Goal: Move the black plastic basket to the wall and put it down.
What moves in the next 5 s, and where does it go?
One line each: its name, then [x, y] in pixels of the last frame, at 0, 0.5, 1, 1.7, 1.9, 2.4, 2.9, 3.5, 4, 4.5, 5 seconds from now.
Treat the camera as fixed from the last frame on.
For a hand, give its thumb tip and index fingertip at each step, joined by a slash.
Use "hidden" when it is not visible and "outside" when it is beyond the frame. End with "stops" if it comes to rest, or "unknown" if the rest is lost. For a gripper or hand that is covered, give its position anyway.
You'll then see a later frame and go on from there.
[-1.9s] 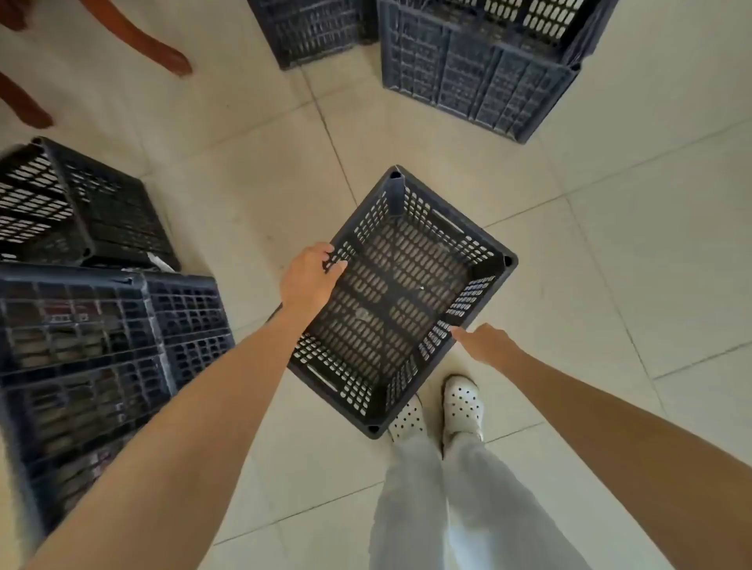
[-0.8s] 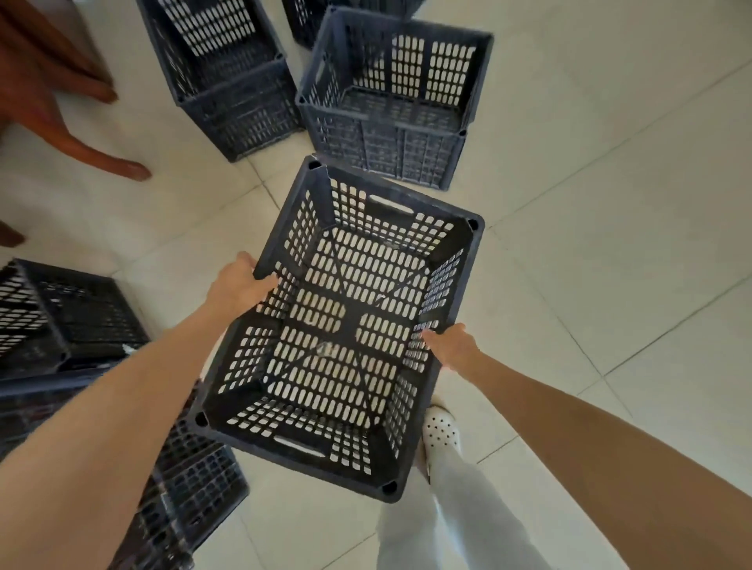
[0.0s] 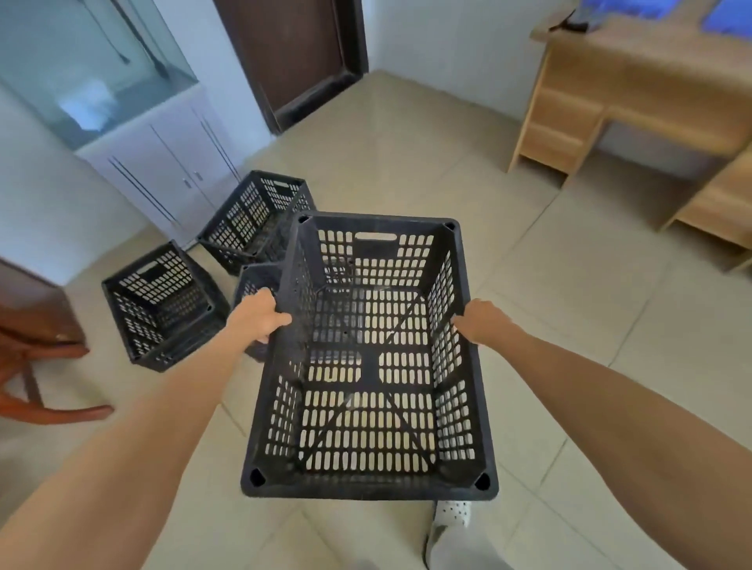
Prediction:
black plastic basket: [370, 356] [416, 221] [431, 136] [421, 62] [419, 46] [430, 26] [427, 39] [430, 86] [436, 97] stops
left hand: [288, 318]/[270, 312] [356, 159]/[340, 161] [387, 63]/[378, 68] [381, 2]/[376, 3] outside outside [393, 8]/[389, 11] [409, 70]/[405, 72] [415, 82]/[412, 85] [412, 48]/[412, 51] outside/[388, 1]
right hand: [455, 316]/[467, 323] [492, 163]/[502, 177] [504, 80]/[508, 89] [473, 3]/[475, 10] outside outside outside [450, 46]/[449, 47] [450, 59]/[451, 58] [435, 32]/[434, 34] outside

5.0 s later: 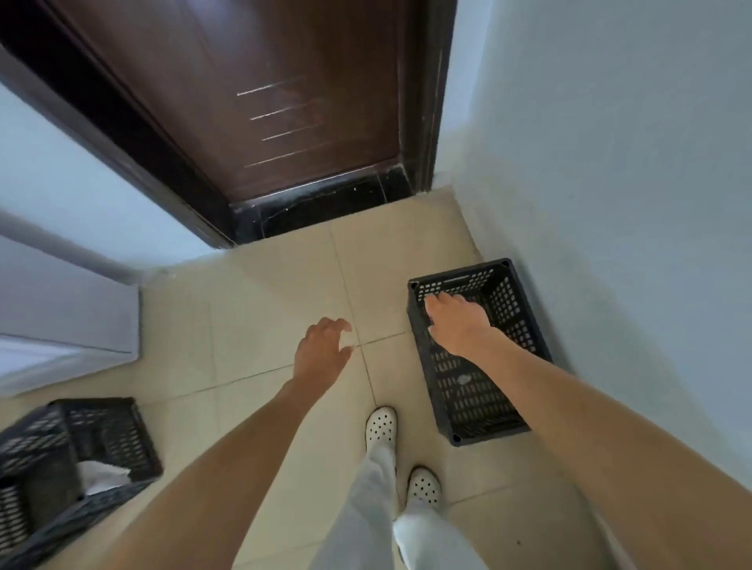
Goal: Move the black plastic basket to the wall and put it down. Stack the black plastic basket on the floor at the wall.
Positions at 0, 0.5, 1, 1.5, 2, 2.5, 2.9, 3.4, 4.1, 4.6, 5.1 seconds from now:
left hand: [349, 345]/[349, 326] outside/[30, 550] outside outside outside outside outside outside outside outside outside
right hand: [434, 320]/[429, 294] [138, 436]/[124, 415] outside outside outside outside outside outside outside outside outside

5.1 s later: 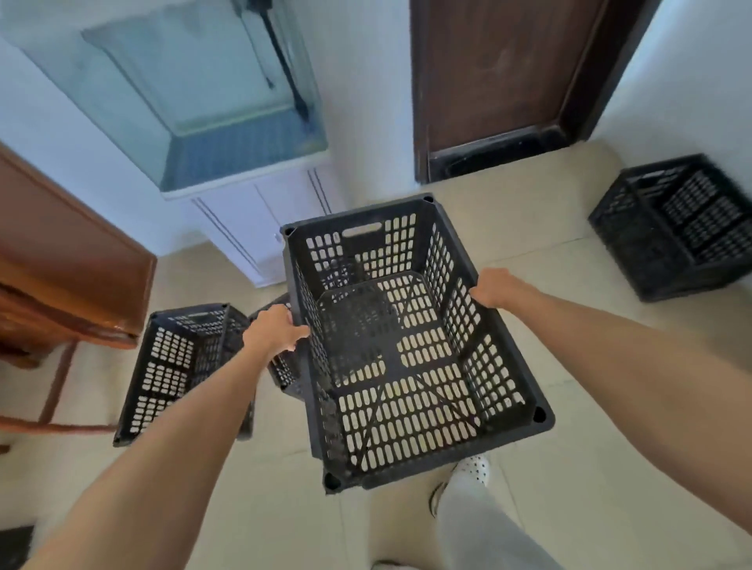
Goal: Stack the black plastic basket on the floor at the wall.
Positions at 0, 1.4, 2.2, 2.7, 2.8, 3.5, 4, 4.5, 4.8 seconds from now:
black plastic basket: [402, 347] outside [731, 149] [734, 159] [735, 160] [741, 151] [744, 153] outside outside
left hand: [308, 330]/[291, 339] [715, 106]/[697, 105] [688, 127]/[672, 132] [699, 138]/[687, 142] [700, 139]/[689, 144] [707, 140]/[716, 137] [689, 144]/[717, 151] [713, 160]/[739, 157] [709, 163]/[738, 158]
right hand: [470, 288]/[482, 289] outside outside outside outside outside [708, 188]/[723, 179] outside outside

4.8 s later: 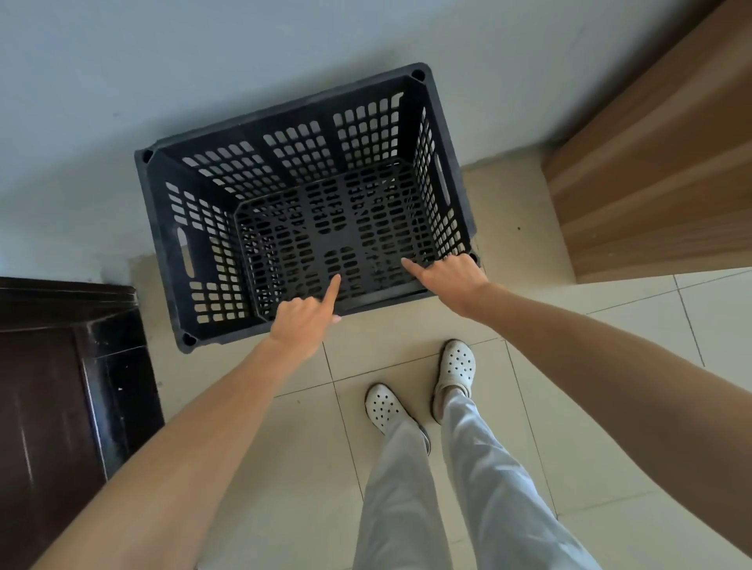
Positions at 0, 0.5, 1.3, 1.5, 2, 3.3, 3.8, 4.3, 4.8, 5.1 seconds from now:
black plastic basket: [311, 214] [312, 222] [296, 219] [296, 225] [318, 245] [345, 229] [349, 223] [335, 202] stops
left hand: [336, 313]/[333, 267] [332, 324]/[333, 270] [427, 183]/[449, 102] [417, 191]/[449, 105] [312, 166]/[320, 85] [189, 261]/[171, 217] [197, 270]/[177, 223] [264, 318]/[254, 284] [289, 335]/[274, 289] [281, 340]/[285, 286]
right hand: [450, 280]/[405, 246] [440, 294]/[399, 253] [432, 180]/[451, 135] [430, 183]/[450, 136] [378, 146]/[372, 90] [187, 204]/[132, 171] [186, 217]/[129, 180] [284, 304]/[282, 265] [318, 336]/[294, 290] [325, 335]/[316, 286]

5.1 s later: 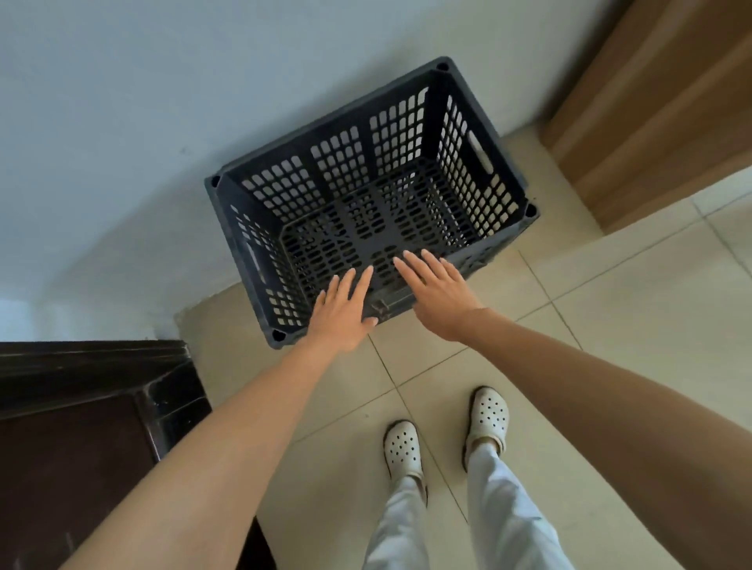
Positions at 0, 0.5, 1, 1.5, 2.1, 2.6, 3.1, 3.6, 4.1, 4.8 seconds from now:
left hand: [375, 316]/[367, 265] [562, 262]/[574, 229] outside outside unknown
right hand: [416, 299]/[399, 254] [658, 331]/[666, 296] outside outside unknown

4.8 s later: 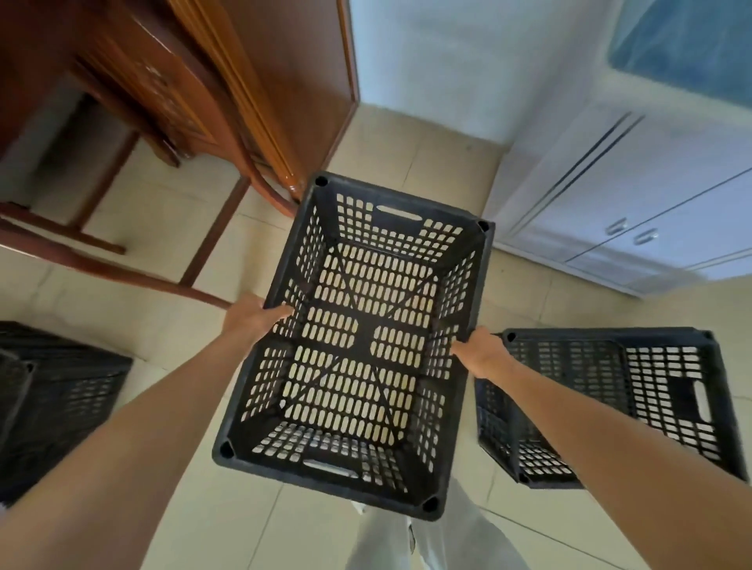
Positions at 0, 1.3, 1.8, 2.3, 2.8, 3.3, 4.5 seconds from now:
black plastic basket: [362, 341] outside outside outside hidden hidden outside
left hand: [293, 306]/[262, 306] outside unknown
right hand: [454, 343]/[464, 345] outside unknown

